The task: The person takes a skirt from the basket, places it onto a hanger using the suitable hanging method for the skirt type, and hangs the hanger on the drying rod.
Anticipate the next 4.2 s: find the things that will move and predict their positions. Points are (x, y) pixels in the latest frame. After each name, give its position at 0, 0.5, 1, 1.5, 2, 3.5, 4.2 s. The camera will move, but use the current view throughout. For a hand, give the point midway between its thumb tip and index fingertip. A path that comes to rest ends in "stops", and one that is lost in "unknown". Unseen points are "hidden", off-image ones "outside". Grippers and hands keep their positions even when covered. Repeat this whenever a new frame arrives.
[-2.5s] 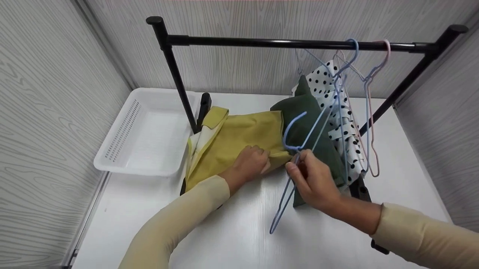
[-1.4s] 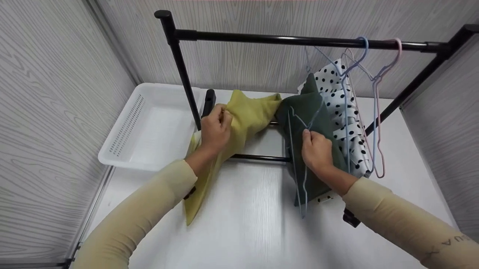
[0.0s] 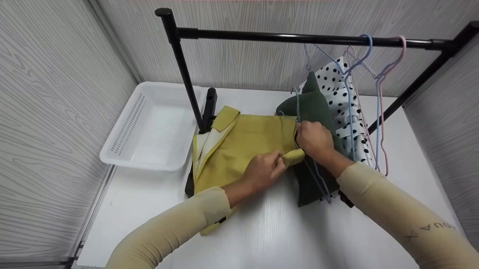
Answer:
mustard yellow skirt: (239, 149) (235, 154) (245, 159) (248, 160) hidden (259, 166) (271, 162)
blue wire hanger: (305, 146) (305, 146) (296, 146) (292, 149) (290, 160) (250, 159) (278, 139)
left hand: (277, 155) (264, 144) (286, 170) (292, 191) unknown
right hand: (299, 126) (298, 126) (287, 123) (282, 129) (280, 150) (308, 144) (268, 158)

